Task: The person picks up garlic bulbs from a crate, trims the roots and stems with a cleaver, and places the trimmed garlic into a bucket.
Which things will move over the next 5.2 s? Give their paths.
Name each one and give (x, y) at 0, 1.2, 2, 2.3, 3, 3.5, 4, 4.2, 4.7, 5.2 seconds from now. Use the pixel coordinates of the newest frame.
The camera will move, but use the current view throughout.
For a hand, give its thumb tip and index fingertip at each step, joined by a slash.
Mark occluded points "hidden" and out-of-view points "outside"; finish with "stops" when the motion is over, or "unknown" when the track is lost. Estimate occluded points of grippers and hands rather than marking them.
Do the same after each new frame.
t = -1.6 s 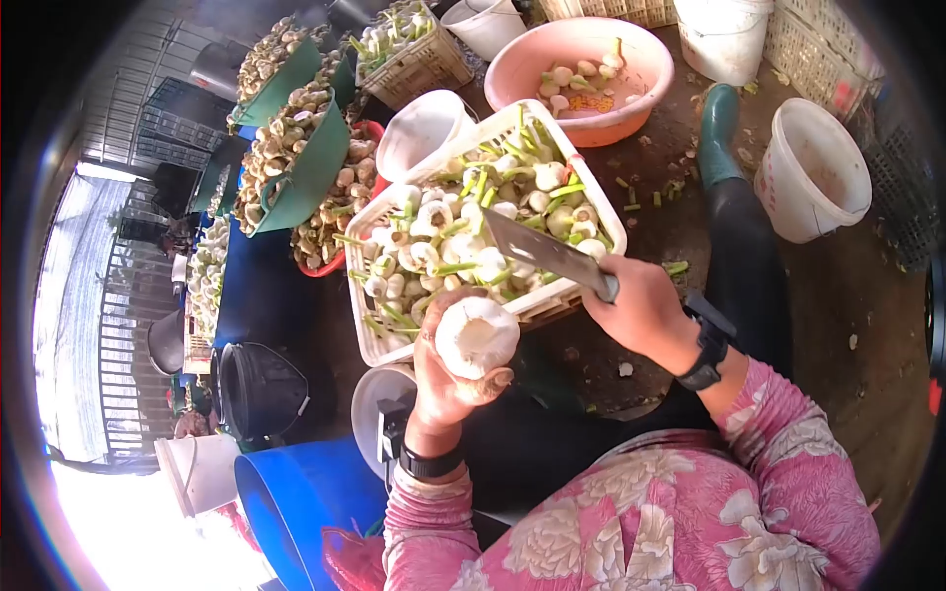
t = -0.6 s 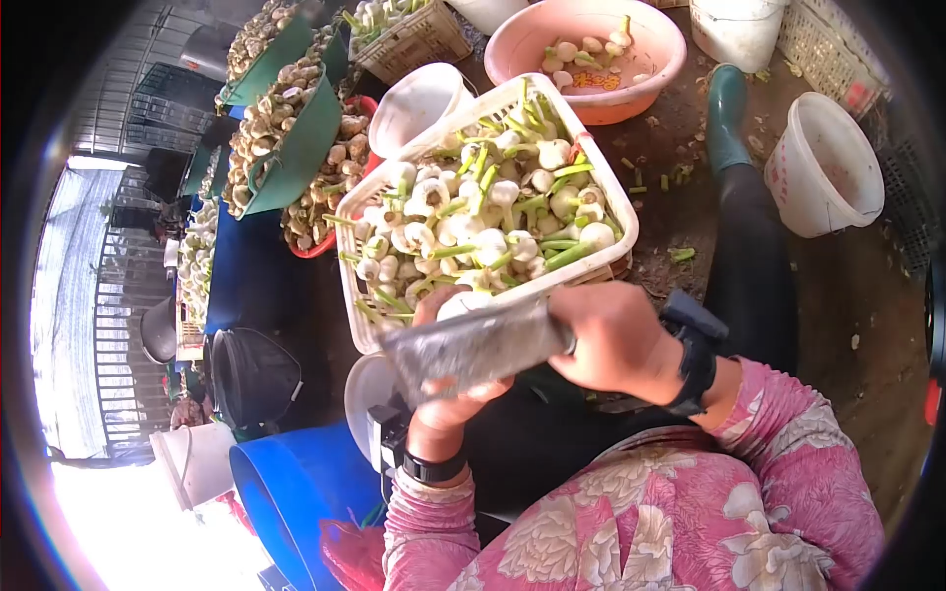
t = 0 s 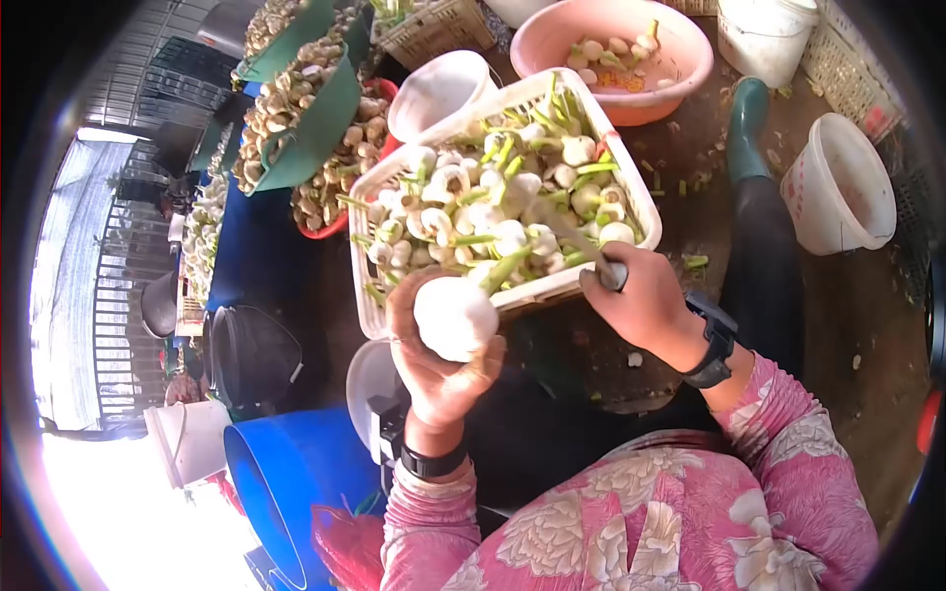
metal cleaver: (569, 236) (509, 363) (577, 353) (599, 282) (635, 220) (780, 191) (840, 179) (817, 157) (598, 138) (441, 102)
garlic bulb with stem: (457, 315) (420, 393) hidden hidden hidden hidden hidden hidden hidden hidden
garlic bulb with stem: hidden hidden hidden hidden (441, 243) (716, 256) (782, 205) (764, 196) (557, 183) (402, 110)
left hand: (506, 339)/(429, 274) (432, 394)/(419, 392) (366, 267)/(371, 273) (432, 276)/(419, 269) (450, 249)/(444, 261) (584, 299)/(560, 270) (555, 300)/(549, 287) (564, 297)/(545, 286) (582, 368)/(570, 340) (531, 339)/(513, 318)
right hand: (588, 280)/(598, 270) (534, 417)/(546, 409) (579, 446)/(602, 441) (590, 376)/(605, 376) (606, 300)/(617, 311) (733, 228)/(716, 245) (816, 184)/(784, 184) (802, 174)/(756, 169) (568, 151)/(551, 158) (414, 106)/(427, 113)

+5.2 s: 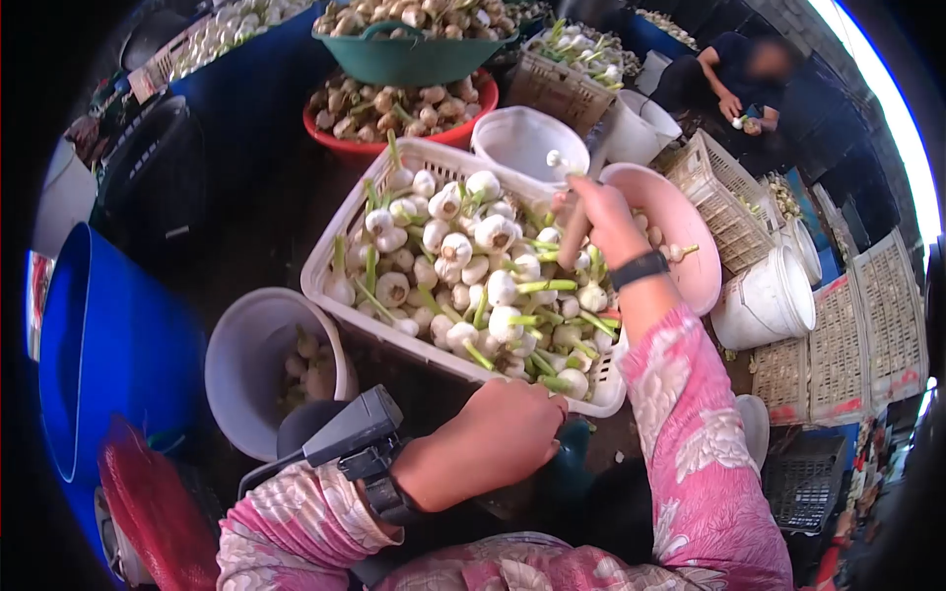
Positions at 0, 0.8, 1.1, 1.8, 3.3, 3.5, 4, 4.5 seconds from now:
metal cleaver: (587, 192) (645, 279) (669, 370) (538, 462) (585, 354) (667, 354) (627, 355) (684, 364)
garlic bulb with stem: hidden (546, 286) (543, 322) (580, 405) (470, 319) (293, 296) hidden hidden
left hand: (553, 447)/(544, 421) (550, 311)/(524, 297) (509, 281)/(559, 297) (594, 445)/(584, 371) (481, 331)/(474, 259) (313, 305)/(300, 281) (536, 333)/(522, 301) (622, 368)/(615, 360)
right hand: (571, 172)/(564, 182) (583, 325)/(589, 328) (572, 402)/(584, 404) (588, 458)/(613, 448) (580, 413)/(580, 395) (634, 414)/(623, 408) (603, 419)/(604, 409) (669, 378)/(639, 371)

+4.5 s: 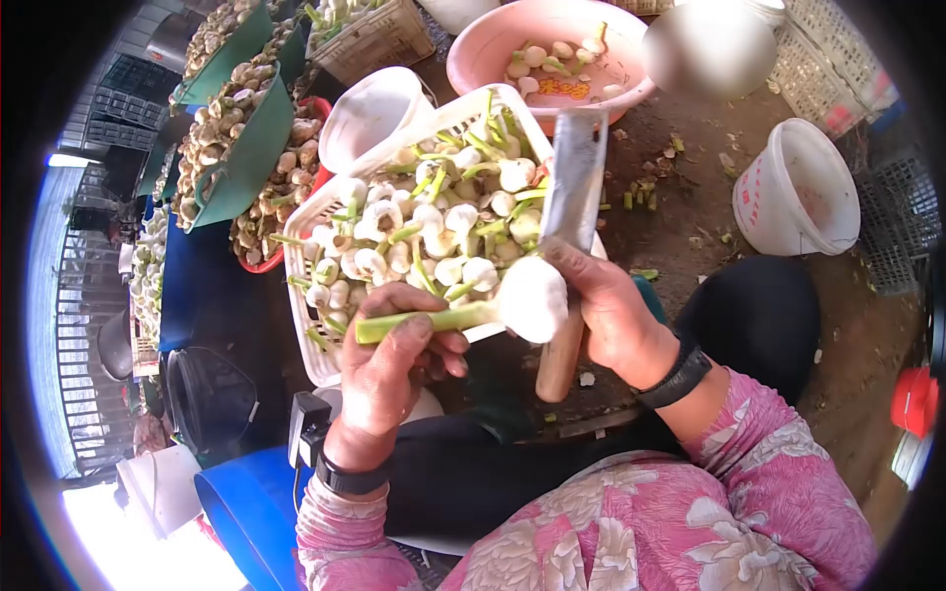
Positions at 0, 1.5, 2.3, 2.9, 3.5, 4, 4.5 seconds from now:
metal cleaver: (571, 199) (447, 327) (418, 358) (434, 325) (392, 277) (487, 219) (383, 270)
garlic bulb with stem: (525, 300) (375, 406) (357, 396) (379, 379) (338, 382) (310, 401) hidden
left hand: (416, 319)/(429, 302) (438, 419)/(379, 357) (445, 416)/(381, 347) (433, 395)/(354, 323) (285, 386)/(305, 327) (298, 384)/(304, 381) (411, 389)/(399, 358)
right hand: (552, 241)/(518, 258) (519, 350)/(535, 330) (497, 364)/(511, 345) (500, 353)/(509, 331) (439, 381)/(453, 360) (488, 286)/(505, 277) (433, 287)/(440, 275)

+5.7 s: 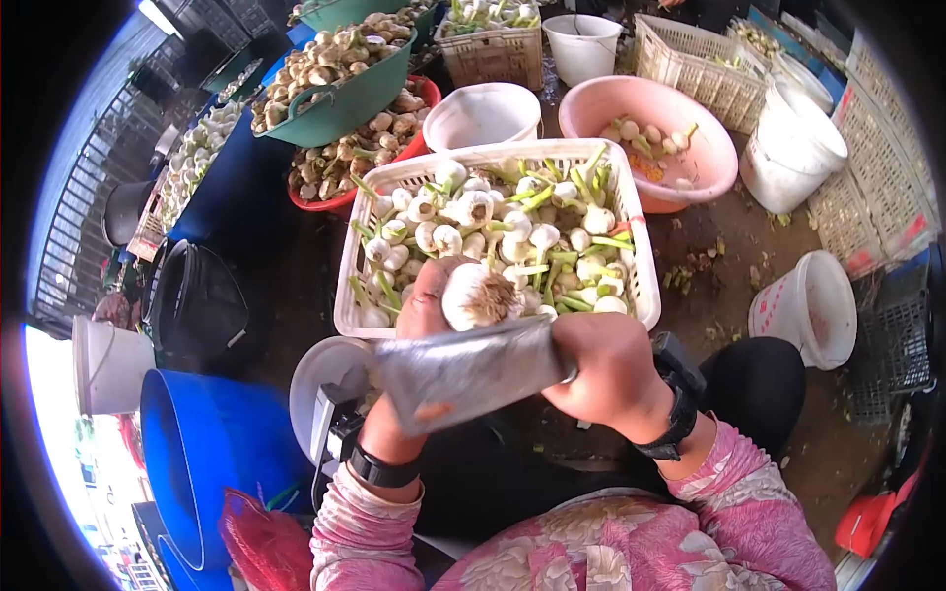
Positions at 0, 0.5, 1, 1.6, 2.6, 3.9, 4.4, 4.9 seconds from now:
metal cleaver: (470, 372) (585, 252) (551, 257) (541, 267) (462, 291) (576, 222) (607, 177) (490, 402)
garlic bulb with stem: (477, 297) (491, 320) (492, 330) (442, 312) hidden hidden hidden hidden
garlic bulb with stem: hidden hidden hidden hidden hidden (548, 305) (420, 278) (506, 319)
left hand: (508, 317)/(469, 269) (528, 353)/(494, 279) (531, 362)/(496, 283) (454, 329)/(431, 269) (540, 349)/(518, 322) (561, 364)/(531, 262) (441, 319)/(421, 238) (540, 349)/(494, 280)
right hand: (538, 369)/(561, 352) (596, 298)/(607, 290) (580, 310)/(587, 305) (553, 319)/(561, 308) (505, 305)/(506, 296) (571, 267)/(533, 273) (579, 274)/(571, 263) (561, 392)/(581, 368)

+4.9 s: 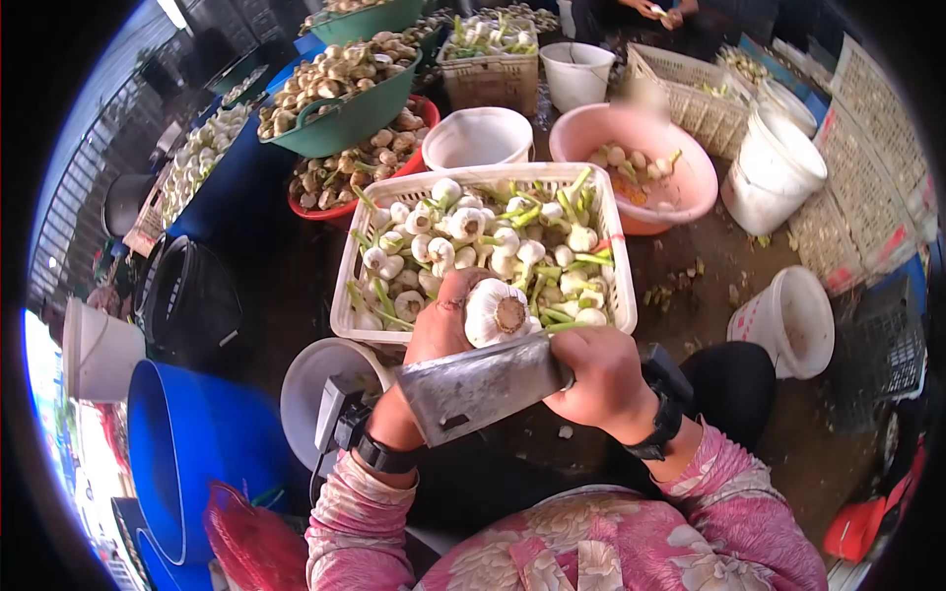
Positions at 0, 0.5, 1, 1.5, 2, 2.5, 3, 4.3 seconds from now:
metal cleaver: (480, 387) (616, 231) (504, 310) (553, 255) (575, 242) (611, 214) (519, 287) (574, 293)
garlic bulb with stem: (497, 313) (511, 339) (499, 337) (464, 284) (405, 254) (533, 353) (476, 301) hidden
left hand: (526, 340)/(487, 279) (543, 372)/(508, 305) (534, 363)/(508, 298) (507, 321)/(441, 240) (390, 266)/(412, 242) (530, 315)/(539, 313) (497, 292)/(488, 281) (413, 325)/(408, 324)
right hand: (543, 380)/(561, 358) (624, 275)/(626, 278) (551, 333)/(558, 317) (555, 314)/(561, 310) (552, 313)/(553, 314) (570, 311)/(574, 282) (548, 340)/(559, 332) (570, 351)/(579, 360)

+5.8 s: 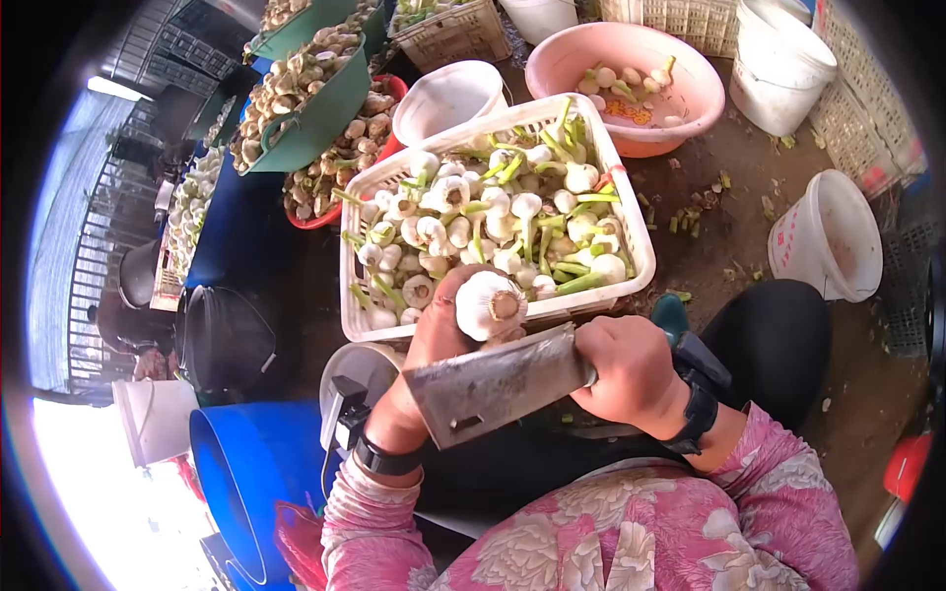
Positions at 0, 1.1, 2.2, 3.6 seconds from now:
metal cleaver: (495, 384) (522, 354) (550, 272) (537, 242)
garlic bulb with stem: (491, 306) (517, 312) (363, 276) hidden
left hand: (524, 331)/(497, 269) (541, 378)/(517, 287) (376, 302)/(361, 237) (372, 269)/(368, 273)
right hand: (572, 374)/(586, 354) (587, 342)/(600, 323) (549, 331)/(554, 325) (543, 308)/(548, 301)

